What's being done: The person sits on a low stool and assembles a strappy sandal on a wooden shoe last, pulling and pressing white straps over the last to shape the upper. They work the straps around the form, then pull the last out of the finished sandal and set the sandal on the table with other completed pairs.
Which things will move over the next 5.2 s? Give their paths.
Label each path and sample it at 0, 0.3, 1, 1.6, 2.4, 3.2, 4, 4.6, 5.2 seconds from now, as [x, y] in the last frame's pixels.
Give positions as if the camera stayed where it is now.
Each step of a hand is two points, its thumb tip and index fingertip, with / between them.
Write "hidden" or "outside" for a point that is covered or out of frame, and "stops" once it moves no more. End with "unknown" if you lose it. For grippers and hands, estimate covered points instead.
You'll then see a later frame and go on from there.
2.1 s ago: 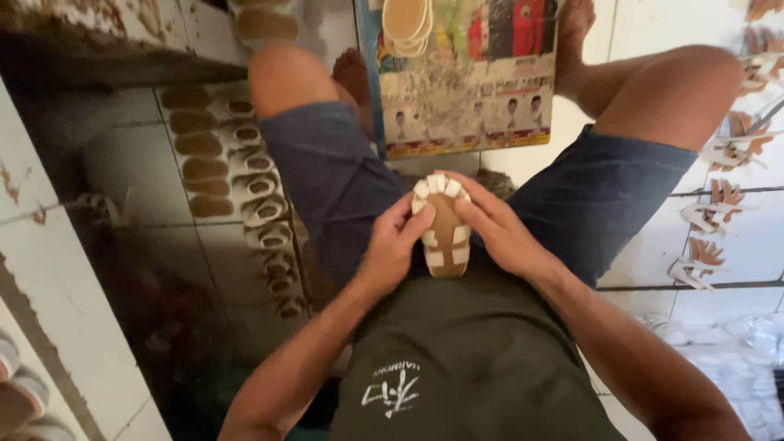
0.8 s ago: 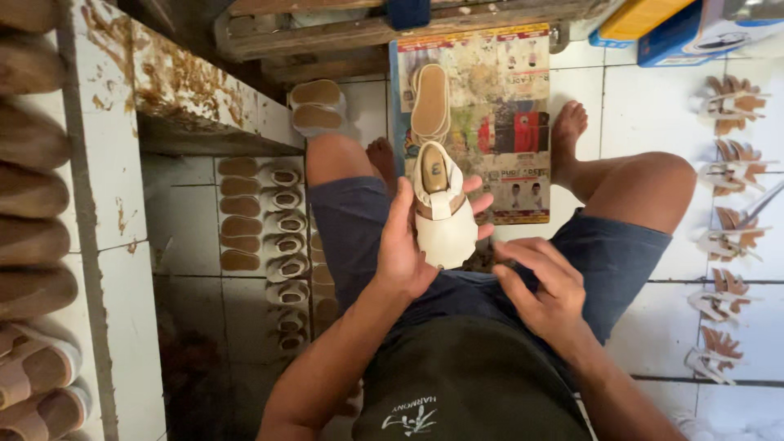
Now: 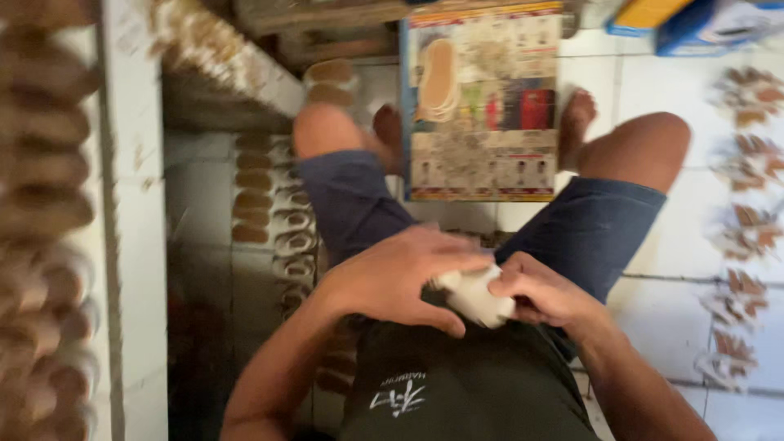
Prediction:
white strappy sandal: [478, 294] [457, 282] [350, 267] [289, 336] [293, 361] stops
left hand: [456, 333]/[486, 259] [450, 304]/[464, 252] [344, 275]/[339, 236] [287, 342]/[294, 339] [278, 321]/[283, 321] [370, 266]/[380, 240] [226, 252]/[215, 238] outside outside
right hand: [492, 282]/[505, 307] [481, 239]/[472, 275] [430, 220]/[429, 243] [541, 186]/[535, 195] [543, 174]/[541, 165] [468, 168]/[468, 167] [454, 148]/[458, 149] [451, 136]/[447, 139] [447, 146]/[446, 147]

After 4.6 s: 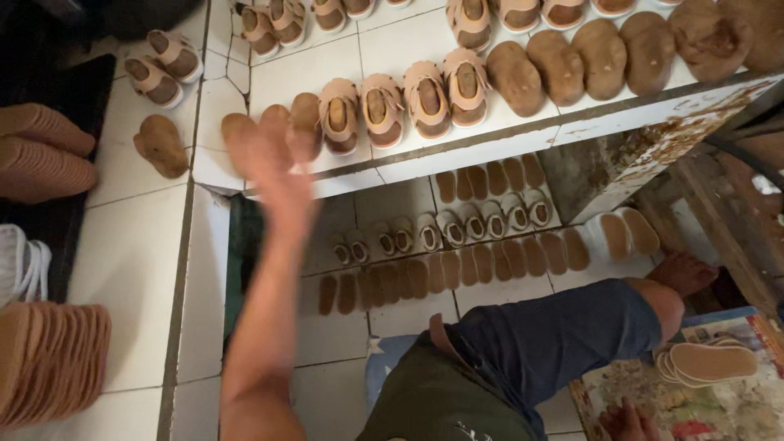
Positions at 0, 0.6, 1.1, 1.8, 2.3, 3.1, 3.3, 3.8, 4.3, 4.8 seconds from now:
wooden shoe last: [261, 147] [261, 147] [240, 125] [620, 424] outside outside outside outside outside outside
wooden shoe last: [240, 138] [240, 138] [202, 117] [646, 366] [657, 407] stops
tan insole with white edge: [713, 361] [713, 361] [713, 361] [713, 361] [713, 361] [697, 358] [700, 359] [684, 396] outside outside
left hand: [294, 142]/[268, 121] [264, 177]/[233, 150] [246, 133]/[230, 132] [597, 363]/[608, 359] [620, 410]/[628, 410] [709, 348]/[705, 329] [704, 344]/[697, 340] [649, 393]/[679, 363] outside/[781, 421] outside/[755, 400]
right hand: [628, 374]/[618, 368] [618, 373]/[612, 370] [619, 377]/[612, 376] [638, 428]/[626, 403] outside outside/[585, 433] outside/[591, 432] outside outside outside

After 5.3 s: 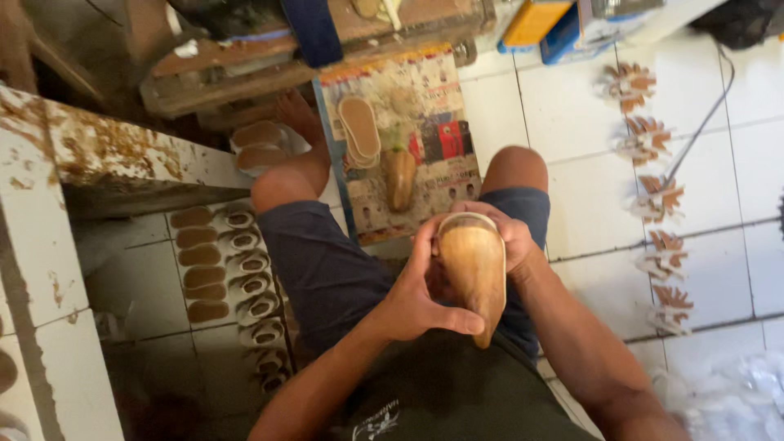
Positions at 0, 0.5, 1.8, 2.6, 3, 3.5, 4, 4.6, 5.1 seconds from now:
wooden shoe last: [474, 272] [452, 224] [417, 184] [554, 237] [521, 247] [542, 250] [457, 240] [385, 269] [444, 190]
tan insole with white edge: [470, 224] [448, 175] [445, 170] [579, 239] [535, 249] [567, 254] [480, 239] [402, 263] hidden
white strappy sandal upper: [670, 310] [670, 310] [670, 310] [670, 310] [670, 310] [593, 311] [618, 169] [428, 116] [426, 113]
white strappy sandal upper: hidden hidden [672, 309] [672, 309] [672, 309] [597, 311] [624, 168] [417, 105] [417, 105]
left hand: [475, 322]/[452, 215] [472, 282]/[417, 178] [404, 210]/[373, 149] [564, 254]/[550, 185] [543, 243]/[517, 184] [548, 259]/[533, 194] [457, 262]/[432, 200] [384, 285]/[362, 239] [458, 226]/[443, 157]
right hand: [502, 225]/[453, 224] [490, 211]/[478, 186] [436, 248]/[470, 192] [616, 287]/[650, 290] [643, 295]/[653, 296] [609, 304]/[606, 304] [646, 200]/[645, 186] [451, 138]/[476, 117] [442, 118]/[443, 108]

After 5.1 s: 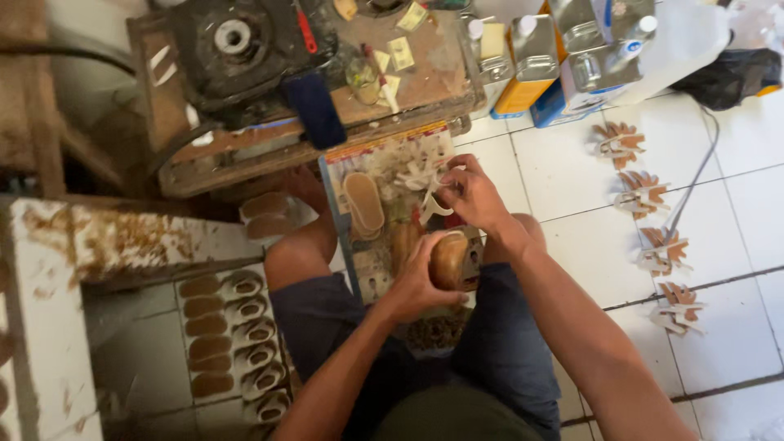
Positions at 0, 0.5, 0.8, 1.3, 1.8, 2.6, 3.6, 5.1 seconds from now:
wooden shoe last: [448, 261] [450, 233] [444, 222] [444, 264] [460, 284] [437, 283] [388, 255] [414, 291]
tan insole with white edge: hidden hidden hidden [460, 232] [468, 239] [441, 239] hidden hidden
white strappy sandal upper: [426, 186] [502, 149] [624, 148] [484, 237] [496, 259] [473, 259] [500, 273] [394, 263]
left hand: [465, 297]/[445, 229] [450, 264]/[454, 209] [458, 250]/[446, 191] [471, 329]/[402, 219] [489, 348]/[421, 231] [465, 350]/[395, 239] [410, 295]/[353, 219] [429, 306]/[420, 268]
right hand: [442, 191]/[443, 181] [555, 139]/[529, 138] [644, 169]/[637, 175] [463, 296]/[494, 262] [469, 313]/[503, 279] [446, 317]/[481, 279] [501, 281]/[511, 274] [428, 321]/[444, 298]

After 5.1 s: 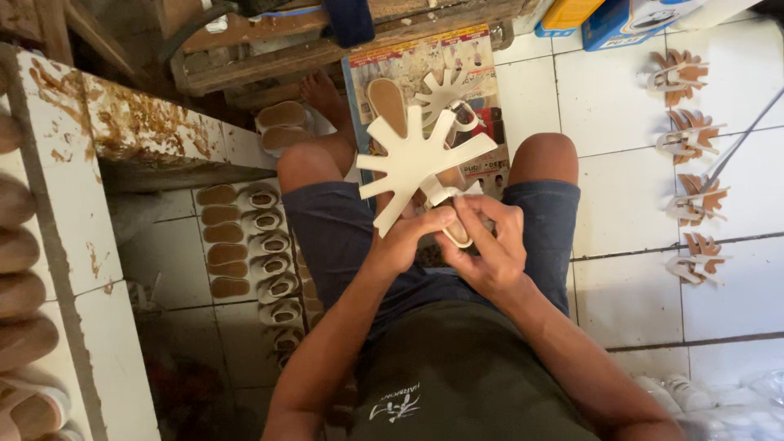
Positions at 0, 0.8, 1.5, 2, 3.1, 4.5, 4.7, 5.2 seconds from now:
wooden shoe last: [435, 196] [455, 266] [459, 346] [453, 336] [451, 349] stops
white strappy sandal upper: [416, 165] [450, 243] [454, 331] [450, 322] stops
left hand: [449, 213]/[442, 175] [460, 300]/[443, 210] [462, 398]/[449, 287] [459, 383]/[440, 284] [443, 333]/[437, 300] stops
right hand: [446, 229]/[466, 202] [468, 248]/[468, 240] [473, 342]/[478, 325] [462, 325]/[484, 273] [456, 334]/[443, 300] stops

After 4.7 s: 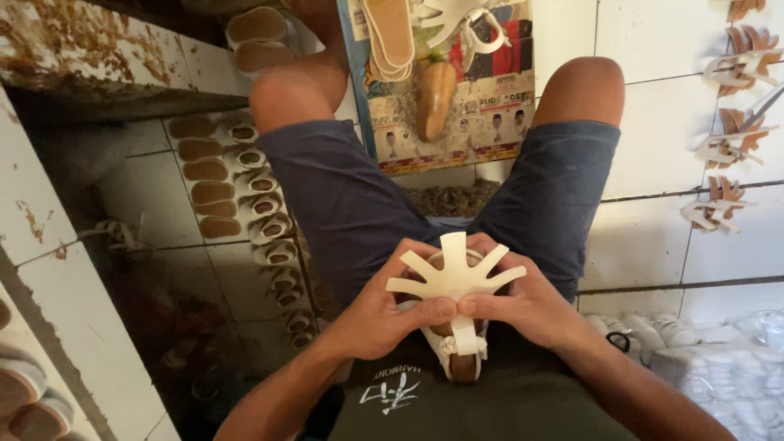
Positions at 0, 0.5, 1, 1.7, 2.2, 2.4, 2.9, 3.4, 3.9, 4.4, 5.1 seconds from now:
wooden shoe last: [457, 318] [456, 321] [435, 327] [424, 324] [410, 338] [409, 347] [462, 324] [499, 318] [494, 309] [453, 292] [488, 304]
tan insole with white edge: hidden hidden hidden [429, 270] [409, 285] [406, 298] [450, 280] [503, 260] hidden hidden hidden
white strappy sandal upper: [456, 284] [454, 284] [427, 300] [408, 301] [392, 319] [393, 329] [459, 290] [509, 292] [504, 275] [455, 258] [498, 284]
left hand: [450, 305]/[446, 265] [445, 306]/[442, 266] [422, 323]/[408, 275] [400, 323]/[381, 265] [383, 340]/[372, 286] [382, 351]/[367, 287] [453, 312]/[447, 264] [479, 307]/[472, 286] [455, 272]/[468, 272] [422, 260]/[439, 249] [450, 276]/[458, 277]
right hand: [462, 304]/[448, 264] [460, 306]/[446, 264] [464, 312]/[453, 281] [468, 295]/[459, 301] [448, 311]/[438, 300] [449, 323]/[394, 265] [474, 309]/[463, 246] [530, 298]/[502, 261] [528, 281]/[512, 238] [477, 271]/[454, 229] [526, 283]/[496, 255]

